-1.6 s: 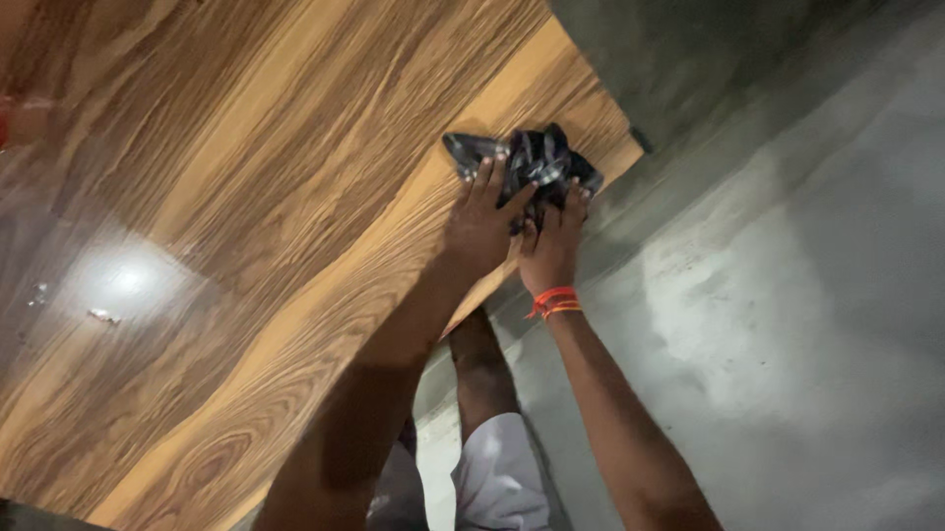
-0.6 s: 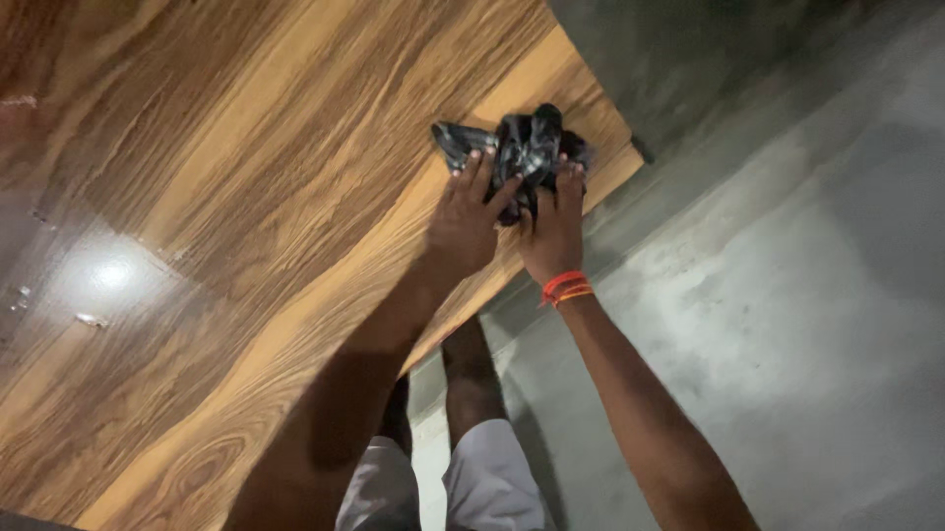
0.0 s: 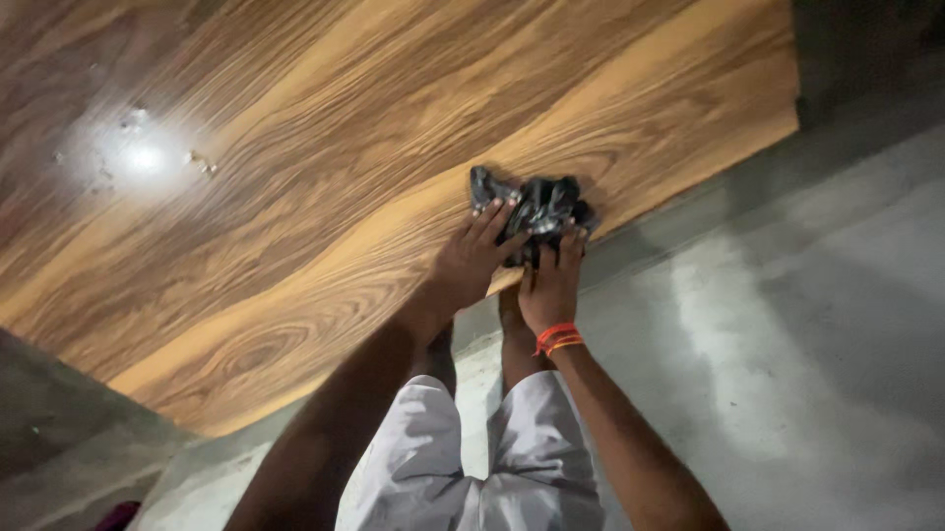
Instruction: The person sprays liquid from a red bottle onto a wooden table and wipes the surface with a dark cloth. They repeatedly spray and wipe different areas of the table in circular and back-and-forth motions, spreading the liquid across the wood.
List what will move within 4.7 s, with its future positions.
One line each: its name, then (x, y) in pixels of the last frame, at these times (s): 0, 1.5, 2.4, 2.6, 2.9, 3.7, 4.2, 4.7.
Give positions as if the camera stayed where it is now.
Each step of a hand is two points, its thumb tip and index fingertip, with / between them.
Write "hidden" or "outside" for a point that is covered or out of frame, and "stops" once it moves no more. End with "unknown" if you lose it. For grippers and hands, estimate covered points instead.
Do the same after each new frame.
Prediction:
dark plaid cloth: (536, 209) (425, 117) outside outside outside outside (191, 62) outside
left hand: (498, 262)/(527, 231) (457, 199)/(424, 140) outside outside outside (334, 55)/outside (281, 147)/(199, 84) (399, 64)/outside
right hand: (528, 265)/(544, 243) (474, 163)/(463, 138) outside outside outside (373, 14)/outside (268, 99)/(222, 73) outside

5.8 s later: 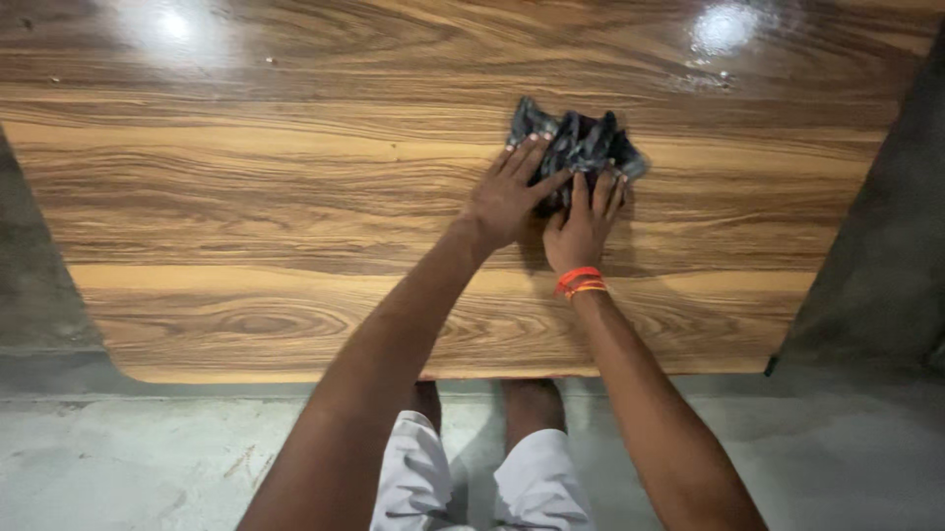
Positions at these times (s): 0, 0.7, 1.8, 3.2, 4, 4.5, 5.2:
dark plaid cloth: (577, 149) (433, 174) (701, 194) (489, 236) (692, 220) (638, 254) (491, 218)
left hand: (531, 207)/(569, 168) (429, 256)/(429, 195) (665, 263)/(704, 211) (511, 316)/(490, 262) (661, 285)/(685, 237) (591, 297)/(626, 269) (457, 269)/(478, 227)
right hand: (565, 211)/(578, 173) (466, 225)/(445, 197) (681, 255)/(698, 226) (525, 277)/(502, 252) (698, 272)/(697, 244) (607, 305)/(629, 278) (477, 277)/(495, 245)

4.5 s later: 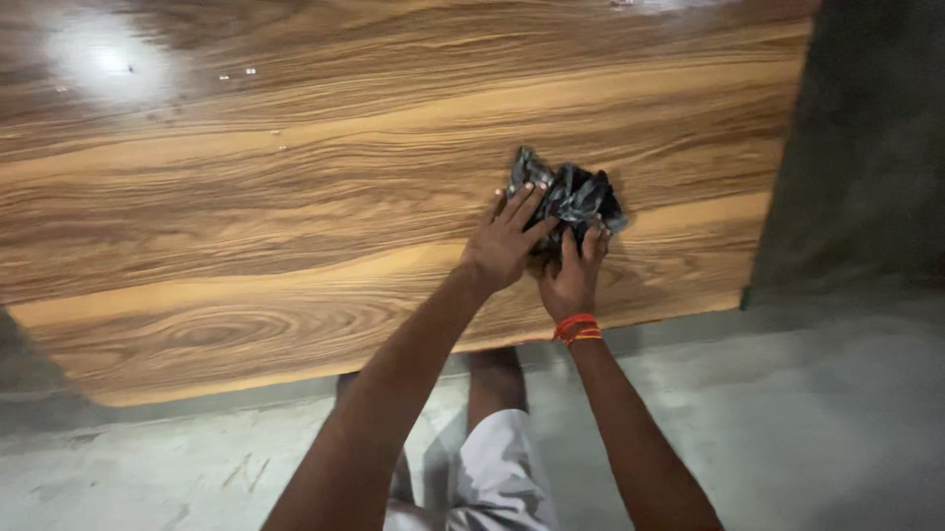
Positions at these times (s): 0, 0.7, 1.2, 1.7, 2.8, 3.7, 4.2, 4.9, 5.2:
dark plaid cloth: (569, 201) (400, 188) (375, 180) (383, 180) (184, 328) (184, 369) (195, 398) (191, 416) (180, 377)
red spray bottle: outside outside outside hidden (309, 287) (235, 340) (241, 405) (314, 399) (412, 371)
left hand: (523, 254)/(554, 218) (374, 247)/(383, 199) (372, 220)/(356, 153) (361, 194)/(358, 152) (205, 354)/(149, 349) (196, 379)/(166, 395) (206, 409)/(186, 420) (203, 425)/(174, 438) (193, 387)/(159, 397)
right hand: (551, 261)/(568, 228) (403, 252)/(414, 216) (373, 97)/(411, 37) unknown

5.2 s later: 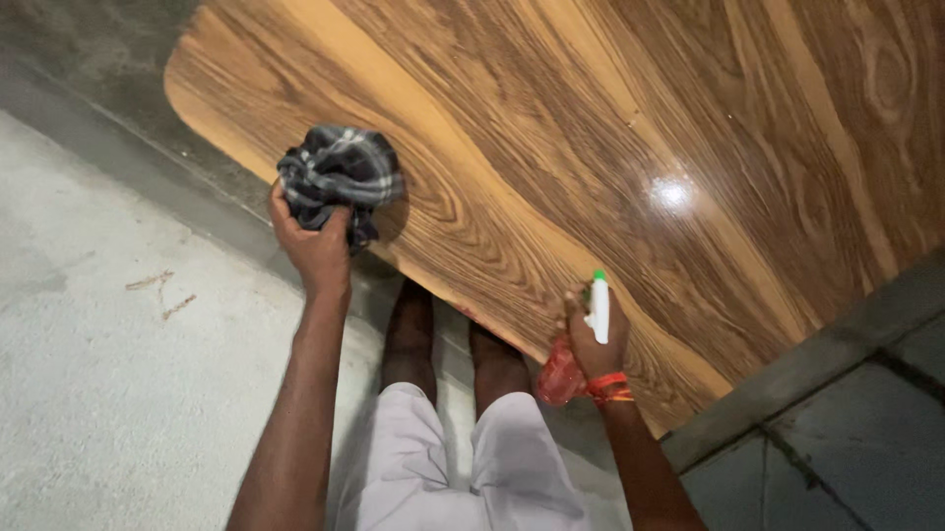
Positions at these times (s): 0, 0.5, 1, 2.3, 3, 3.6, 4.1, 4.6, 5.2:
dark plaid cloth: (341, 177) (458, 129) (626, 149) (818, 131) (734, 85) outside (645, 29) (734, 130) (645, 237)
red spray bottle: (573, 354) (655, 359) (837, 226) (797, 242) stops
left hand: (346, 199)/(293, 172) (457, 161)/(416, 110) (594, 176)/(606, 115) (782, 163)/(873, 106) (687, 90)/(761, 58) (569, 18)/outside (612, 66)/outside (697, 145)/(743, 101) (610, 250)/(656, 219)
right hand: (570, 300)/(579, 288) (710, 325)/(732, 310) (932, 213)/outside (753, 158)/(781, 150) (692, 119)/(741, 112) (582, 20)/outside (614, 76)/(624, 46) (703, 158)/(720, 142) (612, 275)/(641, 269)

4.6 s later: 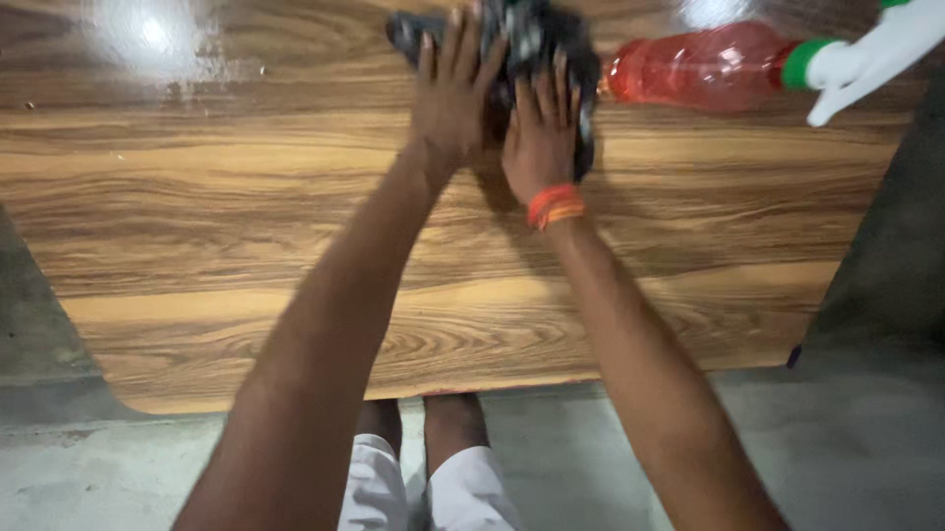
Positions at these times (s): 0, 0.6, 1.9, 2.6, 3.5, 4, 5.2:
dark plaid cloth: (520, 62) (532, 227) (428, 172) (460, 16) (318, 41) outside (222, 152)
left hand: (498, 109)/(497, 31) (503, 268)/(519, 211) (398, 219)/(434, 170) (433, 88)/(451, 8) (301, 109)/(293, 17) (102, 50)/outside (216, 215)/(198, 151)
right hand: (515, 115)/(521, 81) (526, 286)/(556, 257) (422, 230)/(424, 190) (458, 92)/(457, 36) (320, 105)/(322, 61) (129, 44)/outside (251, 210)/(237, 173)

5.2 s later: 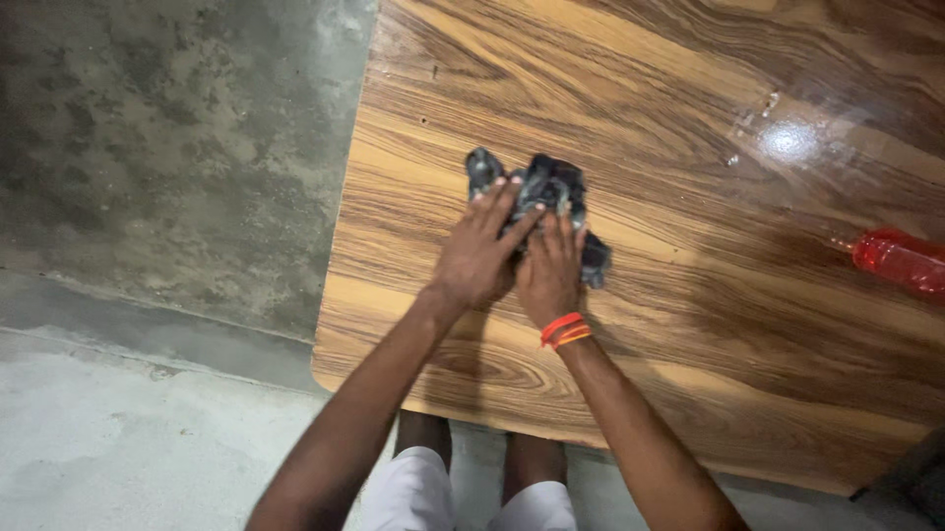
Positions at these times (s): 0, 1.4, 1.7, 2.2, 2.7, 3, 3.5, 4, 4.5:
dark plaid cloth: (540, 204) (615, 164) (739, 177) (776, 266) (699, 120) (596, 45) (509, 30) (443, 25) (571, 112)
left hand: (513, 253)/(541, 204) (594, 218)/(610, 157) (705, 222)/(735, 168) (712, 287)/(774, 263) (634, 142)/(694, 96) (533, 80)/outside (451, 60)/outside (419, 35)/outside (549, 173)/(548, 106)
right hand: (530, 254)/(533, 220) (606, 220)/(605, 192) (715, 230)/(715, 203) (705, 281)/(754, 269) (646, 165)/(664, 125) (559, 84)/(558, 36) (493, 62)/(460, 14) (481, 31)/(463, 4) (572, 184)/(587, 149)

